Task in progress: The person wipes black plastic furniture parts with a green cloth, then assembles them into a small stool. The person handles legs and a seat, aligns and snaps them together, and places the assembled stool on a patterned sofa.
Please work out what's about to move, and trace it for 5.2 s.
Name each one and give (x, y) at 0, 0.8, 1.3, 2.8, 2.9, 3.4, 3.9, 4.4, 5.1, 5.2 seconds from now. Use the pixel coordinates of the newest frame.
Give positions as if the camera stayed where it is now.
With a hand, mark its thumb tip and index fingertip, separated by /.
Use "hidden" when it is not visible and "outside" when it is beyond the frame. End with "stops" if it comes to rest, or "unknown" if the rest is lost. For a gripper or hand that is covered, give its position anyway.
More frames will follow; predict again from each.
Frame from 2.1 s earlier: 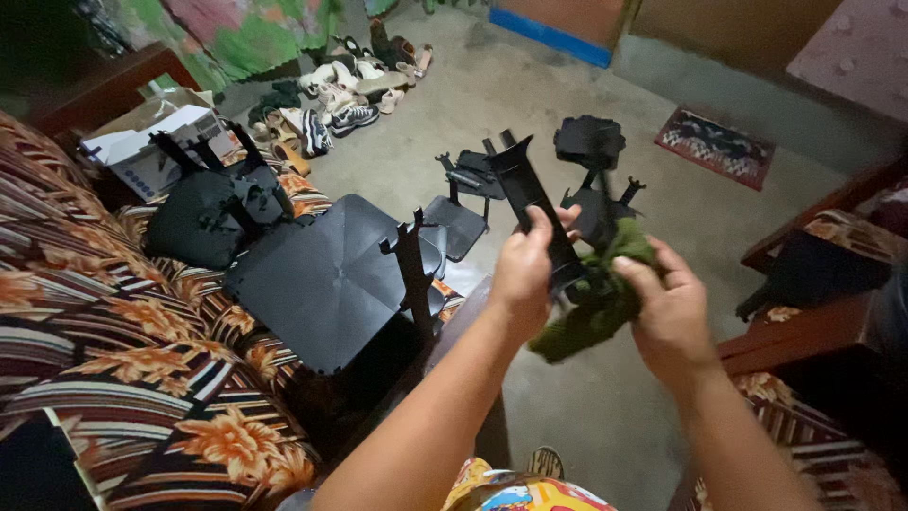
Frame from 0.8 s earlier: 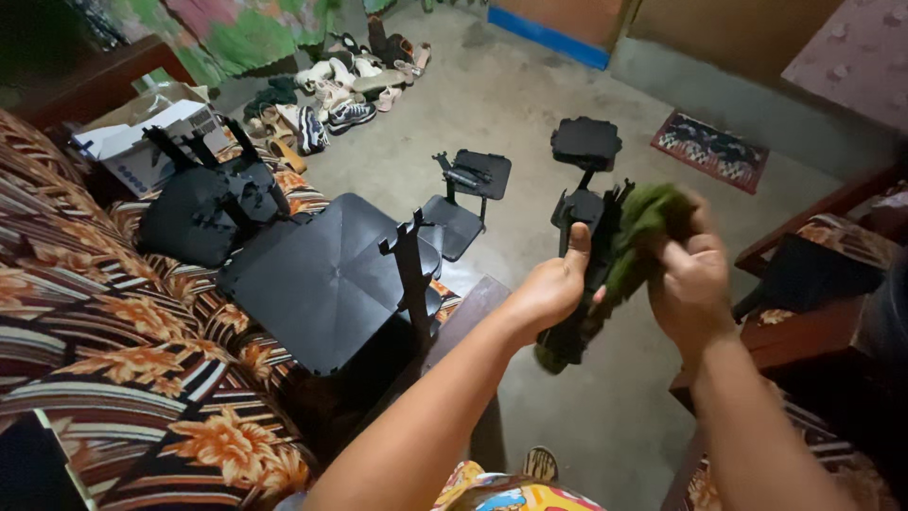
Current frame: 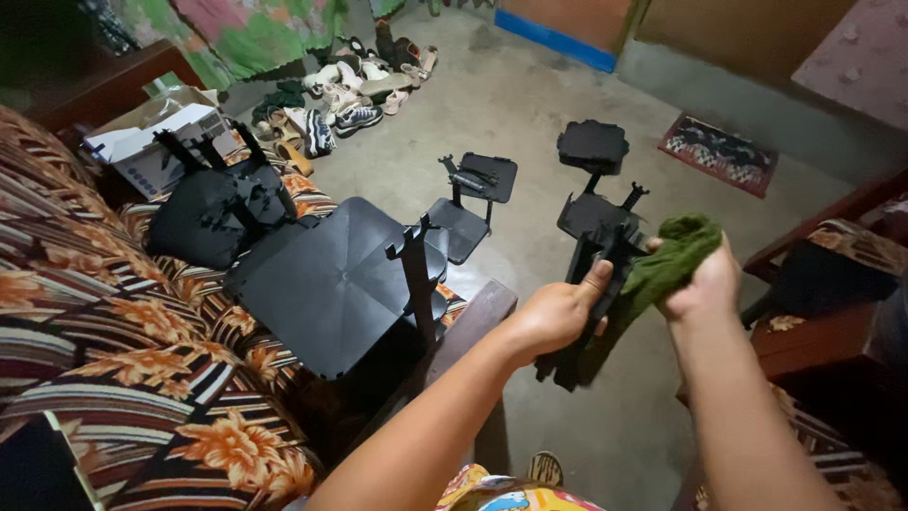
green cloth: (664, 270) (662, 256) (660, 297) (614, 321) (611, 325) (592, 281) (598, 322) (621, 311) (603, 308) (613, 290)
black plastic leg: (593, 298) (611, 310) (596, 283) (581, 275) (573, 274) (556, 241) (554, 228) (563, 228) (556, 214) (554, 208)
black plastic leg: (585, 298) (603, 307) (591, 283) (578, 274) (570, 274) (553, 241) (551, 228) (560, 228) (553, 214) (551, 207)
left hand: (607, 265)/(600, 332) (614, 259)/(614, 339) (594, 238)/(602, 314) (559, 227)/(616, 277) (553, 225)/(592, 274) (524, 202)/(575, 253) (516, 194)/(570, 239) (538, 190)/(587, 241) (529, 189)/(589, 222) (521, 182)/(584, 214)
right hand: (716, 210)/(683, 208) (669, 212)/(646, 224) (667, 223)/(662, 230) (611, 309)/(579, 281) (615, 308)/(582, 291) (611, 315)/(562, 286) (613, 324)/(574, 295) (650, 302)/(625, 270) (620, 246)/(630, 274) (616, 248)/(611, 245)

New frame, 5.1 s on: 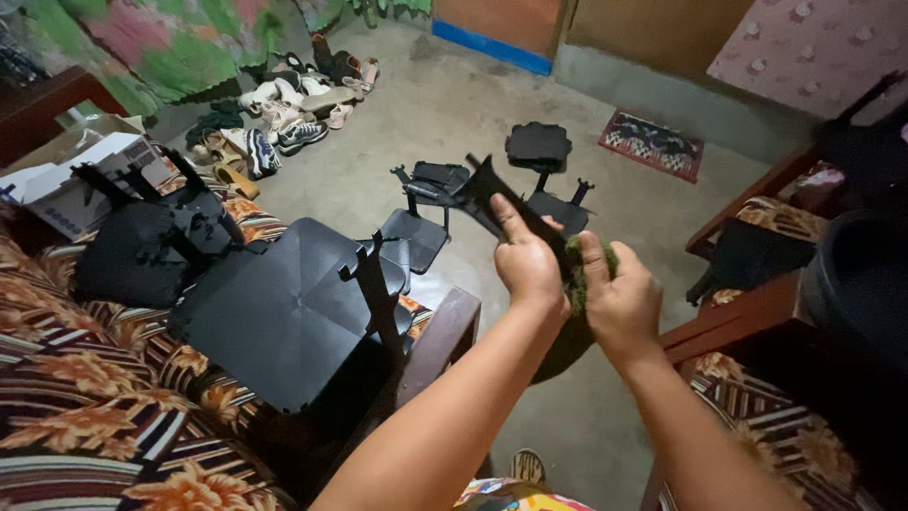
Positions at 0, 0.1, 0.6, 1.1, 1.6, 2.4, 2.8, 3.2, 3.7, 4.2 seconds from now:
green cloth: (576, 309) (584, 292) (610, 297) (587, 307) (641, 294) (628, 274) (658, 230) (680, 283) (681, 266) (719, 265)
black plastic leg: (522, 223) (519, 217) (506, 229) (519, 223) (544, 220) (599, 321) (590, 309) (594, 330) (624, 342) (644, 311)
black plastic leg: (519, 223) (517, 217) (506, 229) (519, 223) (544, 220) (596, 321) (588, 310) (591, 330) (620, 342) (640, 312)
left hand: (494, 200)/(554, 228) (485, 194)/(548, 220) (455, 214)/(517, 209) (500, 200)/(544, 209) (515, 178)/(561, 226) (610, 264)/(615, 299) (599, 257)/(614, 283) (598, 281)/(598, 360) (642, 296)/(635, 367) (639, 274)/(652, 337)
right hand: (586, 249)/(597, 274) (583, 252)/(578, 249) (654, 236)/(631, 238) (608, 281)/(600, 246) (682, 259)/(673, 238) (621, 173)/(614, 218) (645, 229)/(640, 203) (639, 260)/(662, 234) (651, 238)/(650, 259) (694, 210)/(687, 196)

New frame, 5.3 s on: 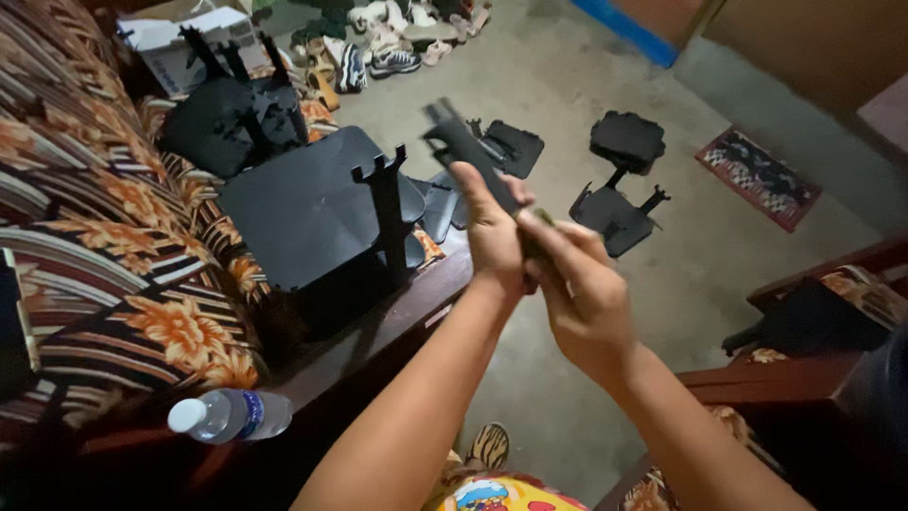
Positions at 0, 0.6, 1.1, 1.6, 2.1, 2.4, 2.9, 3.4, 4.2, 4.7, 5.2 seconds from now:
green cloth: (538, 227) (494, 255) (483, 256) (472, 262) (471, 268) stops
black plastic leg: (485, 177) (382, 231) (342, 245) (341, 244) (410, 262) (421, 235) (382, 181) (310, 154) (251, 130) (260, 151) (234, 158)
black plastic leg: (482, 180) (370, 230) (324, 242) (319, 240) (356, 257) (330, 241) (243, 223) (218, 200) (220, 178) (163, 188) (170, 183)
left hand: (451, 174)/(510, 190) (352, 214)/(402, 235) (302, 225)/(359, 249) (301, 217)/(351, 244) (350, 220)/(371, 286) (332, 226)/(352, 281) (277, 232)/(293, 229) (258, 215)/(264, 209) (259, 186)/(264, 179) (204, 193)/(208, 181) (196, 175)/(198, 167)
right hand: (539, 269)/(529, 226) (501, 196)/(495, 177) (468, 254)/(472, 233) (443, 263)/(451, 232) (430, 216)/(418, 217) (408, 214)/(408, 221) (362, 127)/(366, 134) (283, 126)/(289, 114) (227, 192)/(243, 154) (264, 161)/(269, 141) (215, 128)/(218, 125)

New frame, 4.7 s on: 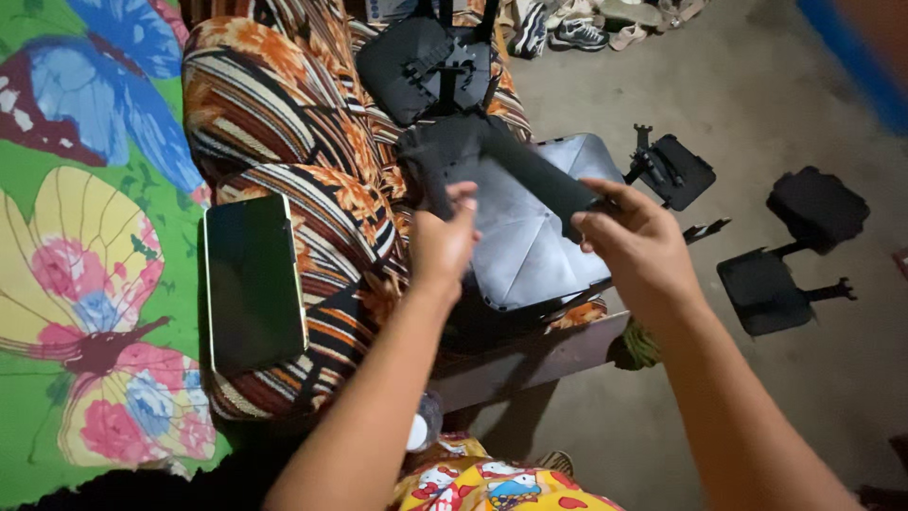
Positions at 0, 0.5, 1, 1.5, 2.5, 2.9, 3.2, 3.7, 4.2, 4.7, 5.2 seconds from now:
black plastic leg: (536, 173) (489, 159) (461, 123) (447, 109) (463, 128) stops
black plastic leg: (433, 185) (413, 161) (421, 145) (412, 144) (410, 150) (496, 203) (508, 211) (536, 285) (504, 280) (503, 283) (509, 293)
left hand: (472, 205)/(476, 190) (442, 162)/(444, 152) (454, 153)/(448, 136) (447, 147)/(435, 166) (451, 160)/(443, 165) (497, 166)/(526, 198) (465, 159)/(535, 174) (503, 296)/(512, 252) (490, 292)/(499, 273) (489, 302)/(501, 284) (490, 311)/(504, 297)
right hand: (584, 219)/(582, 187) (519, 145)/(513, 136) (472, 87)/(475, 81) (431, 86)/(447, 61) (471, 126)/(499, 87) (533, 220)/(520, 201) (552, 286)/(552, 259) (593, 301)/(569, 247) (539, 295)/(543, 238) (523, 321)/(524, 303) (513, 328)/(502, 300)

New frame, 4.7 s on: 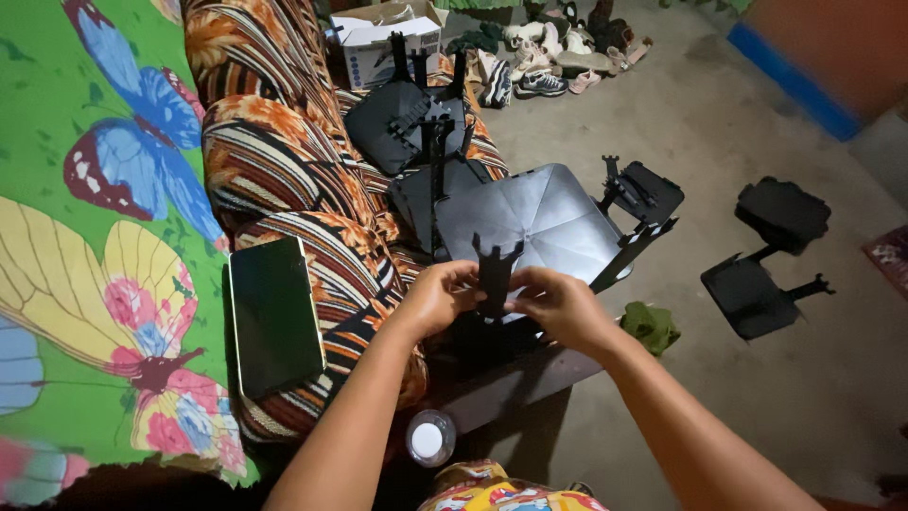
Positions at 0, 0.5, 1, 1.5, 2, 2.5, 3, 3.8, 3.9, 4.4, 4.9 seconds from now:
green cloth: (648, 329) (648, 329) (648, 329) (648, 329) (648, 329) (648, 329) (648, 329) (635, 334) (652, 327) (784, 342) (683, 331)
black plastic leg: (494, 280) (500, 287) (499, 293) (510, 277) (533, 260) (518, 277) (508, 282) stops
black plastic stool assembly with square top: (528, 234) (528, 234) (528, 234) (534, 224) (545, 220) (542, 225) (533, 228) stops
left hand: (483, 299)/(491, 282) (486, 306)/(496, 292) (481, 309)/(494, 296) (482, 290)/(494, 289) (502, 269)/(515, 275) (491, 289)/(499, 291) (483, 288)/(486, 293) (458, 286)/(478, 311) (467, 292)/(485, 317) (740, 354)/(727, 354) (669, 288)/(658, 280)
right hand: (516, 308)/(514, 294) (508, 315)/(494, 292) (503, 320)/(495, 299) (510, 286)/(507, 269) (534, 270)/(532, 257) (516, 299)/(515, 280) (585, 280)/(624, 267) (655, 332)/(663, 326) (682, 322)/(684, 320) (881, 352)/(887, 359) (756, 321)/(747, 308)

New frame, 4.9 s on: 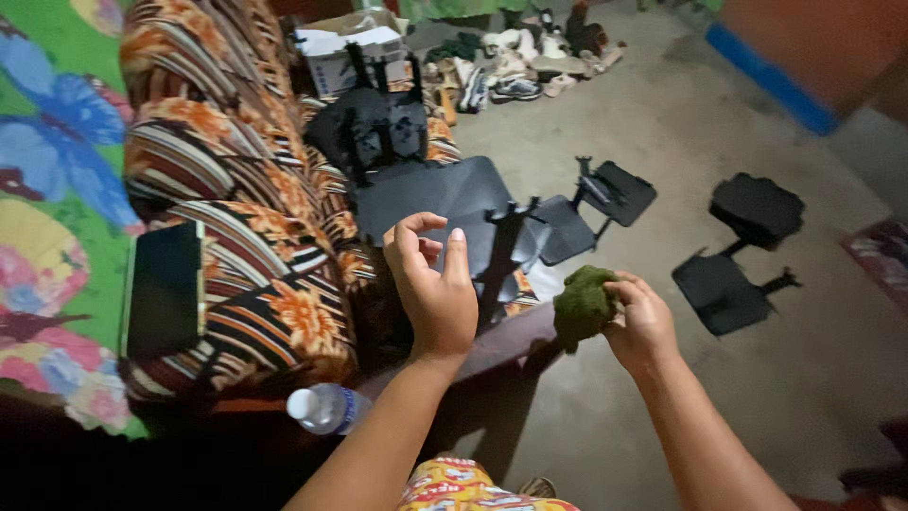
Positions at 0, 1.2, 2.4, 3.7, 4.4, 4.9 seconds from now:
green cloth: (585, 305) (456, 129) (440, 223) stops
black plastic panel with one leg: (355, 175) (355, 175) (391, 166) (350, 150) (378, 2) outside
left hand: (457, 232)/(443, 224) (279, 129)/(272, 128) (365, 174)/(345, 167) (352, 107)/(355, 100) (355, 36)/(338, 16) (474, 7)/outside
right hand: (617, 283)/(612, 271) (437, 91)/(439, 77) (418, 118)/(398, 92) (373, 111)/(370, 118) outside (540, 38)/outside

